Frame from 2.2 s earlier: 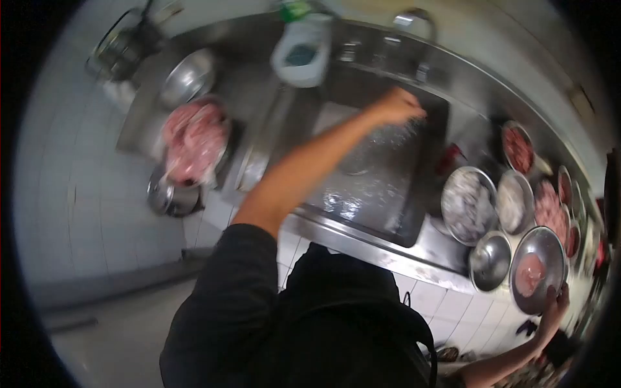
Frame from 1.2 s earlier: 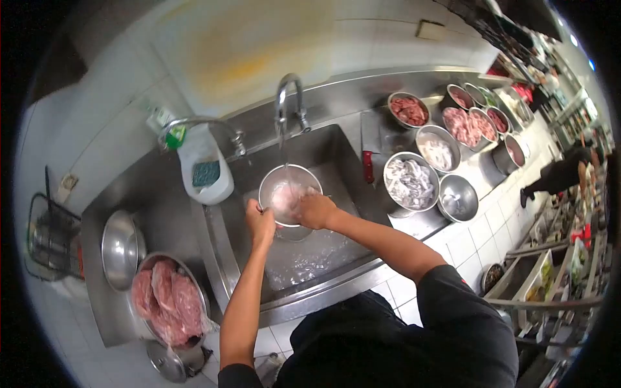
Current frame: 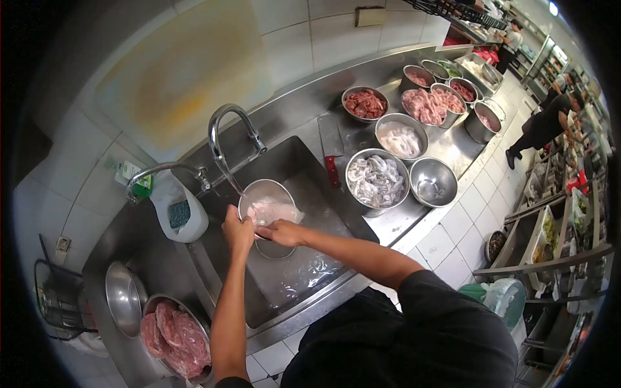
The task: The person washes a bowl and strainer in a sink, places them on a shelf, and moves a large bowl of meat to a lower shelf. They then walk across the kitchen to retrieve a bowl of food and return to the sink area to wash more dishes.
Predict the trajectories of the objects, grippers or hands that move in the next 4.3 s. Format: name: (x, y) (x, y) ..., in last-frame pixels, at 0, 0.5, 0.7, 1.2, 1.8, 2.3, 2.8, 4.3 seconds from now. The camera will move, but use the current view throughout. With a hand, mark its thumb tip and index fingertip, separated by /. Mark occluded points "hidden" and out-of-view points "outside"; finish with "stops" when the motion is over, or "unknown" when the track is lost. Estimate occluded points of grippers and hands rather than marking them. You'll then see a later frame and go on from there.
small steel bowl: (267, 207) (273, 207) (270, 198) (263, 195) (273, 199) (272, 209) (269, 204) (286, 212)
steel pot of grey-white squid: (376, 180) (376, 180) (376, 180) (376, 180) (376, 180) (376, 180) (376, 180) (465, 144)
left hand: (244, 215)/(240, 213) (248, 210)/(246, 203) (253, 204)/(248, 196) (248, 197)/(241, 188) (260, 204)/(255, 195) (250, 208)/(244, 205) (254, 194)/(249, 184) (261, 209)/(260, 206)
right hand: (260, 231)/(260, 228) (267, 230)/(278, 227) (256, 214)/(257, 221) (256, 221)/(252, 227) (258, 213)/(252, 211) (249, 218)/(244, 220) (307, 224)/(307, 220) (473, 153)/(475, 153)

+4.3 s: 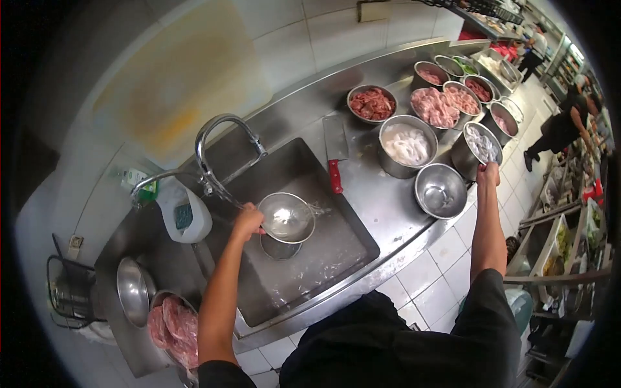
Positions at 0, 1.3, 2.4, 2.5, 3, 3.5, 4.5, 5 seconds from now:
small steel bowl: (286, 217) (273, 203) (265, 198) (263, 198) (267, 208) (276, 228) (371, 209) (408, 213)
small steel bowl: (441, 191) (441, 191) (441, 191) (441, 191) (436, 204) (308, 214) (405, 226) (405, 215)
left hand: (261, 214)/(261, 211) (253, 219)/(251, 213) (252, 195)/(252, 186) (247, 190)/(249, 183) (246, 199)/(245, 189) (266, 227)/(264, 228) (346, 228)/(351, 217) (386, 217)/(384, 210)
right hand: (487, 159)/(489, 160) (246, 209)/(244, 203) (290, 233)/(287, 230) (319, 222)/(318, 216) (453, 214)/(454, 213) (333, 217)/(337, 200) (422, 237)/(431, 226) (428, 223)/(434, 216)

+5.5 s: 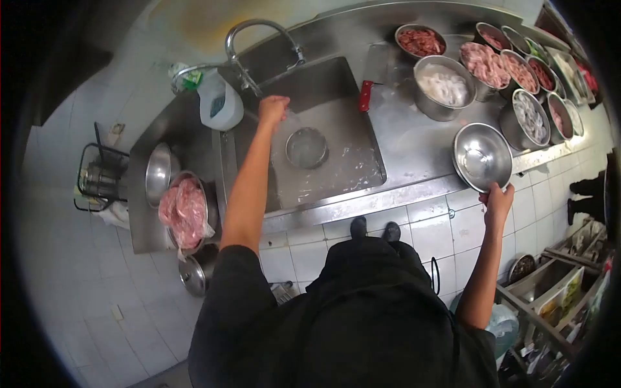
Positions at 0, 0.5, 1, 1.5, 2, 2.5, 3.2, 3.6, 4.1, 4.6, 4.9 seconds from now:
small steel bowl: (483, 157) (478, 174) (468, 180) (446, 174) (503, 223) (495, 317) (507, 301) (508, 301) (512, 300) (521, 286) (544, 272)
small steel bowl: (480, 160) (468, 173) (464, 178) (451, 176) (513, 234) (497, 316) (505, 300) (507, 300) (512, 298) (521, 285) (547, 271)
large steel bowl of bagged pale food: (491, 177) (491, 177) (491, 177) (491, 177) (491, 177) (491, 177) (472, 161) (473, 160) (487, 166) (476, 166) (453, 164)
left hand: (288, 96)/(287, 98) (302, 85)/(300, 89) (307, 53)/(296, 50) (342, 119)/(335, 99) (460, 209)/(451, 198) (461, 209)/(453, 197) (447, 165)/(438, 158) (449, 148)/(438, 141) (486, 168)/(489, 148) (479, 165)/(472, 146) (499, 181)/(495, 167)
right hand: (493, 179)/(498, 177) (475, 200)/(480, 194) (470, 208)/(476, 201) (467, 195)/(486, 182) (512, 248)/(517, 237) (490, 329)/(491, 327) (507, 311)/(506, 310) (509, 311)/(509, 310) (513, 310)/(513, 308) (524, 296)/(523, 294) (544, 286)/(544, 284)

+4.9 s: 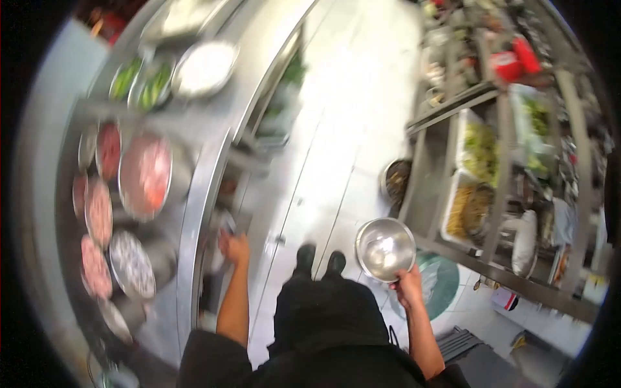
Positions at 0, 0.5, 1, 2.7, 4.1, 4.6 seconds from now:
small steel bowl: (385, 249) (450, 112) (473, 14) hidden hidden hidden
small steel bowl: (384, 251) (449, 114) (470, 14) hidden hidden hidden
left hand: (242, 230)/(224, 228) (258, 207)/(251, 210) (277, 172)/(277, 174) (334, 272)/(337, 279) (319, 360)/(323, 357) (311, 351)/(318, 341)
right hand: (398, 268)/(400, 258) (459, 133)/(459, 127) (474, 25)/(476, 27) outside (232, 315)/(232, 317) (283, 334)/(284, 327)

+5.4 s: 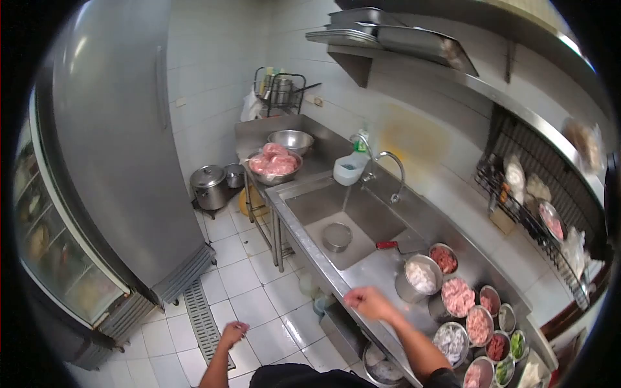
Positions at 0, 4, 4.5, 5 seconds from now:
deep rectangular steel tray: (359, 17) (337, 11) hidden hidden
left hand: (247, 323)/(246, 326) outside unknown
right hand: (350, 301)/(345, 298) (328, 1)/(334, 3) unknown

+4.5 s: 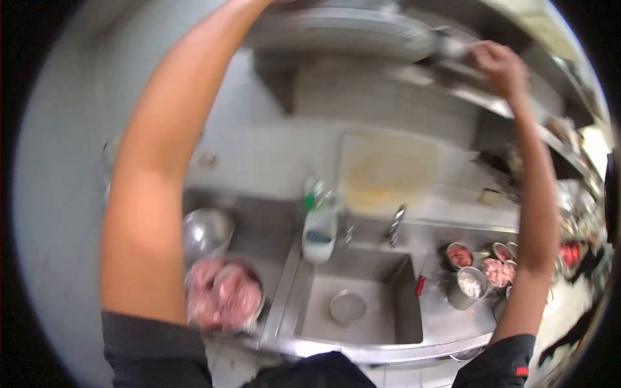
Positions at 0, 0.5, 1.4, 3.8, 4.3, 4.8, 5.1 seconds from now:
large steel bowl of bagged raw meat: (223, 294) (223, 294) (225, 297) (547, 111) hidden hidden hidden

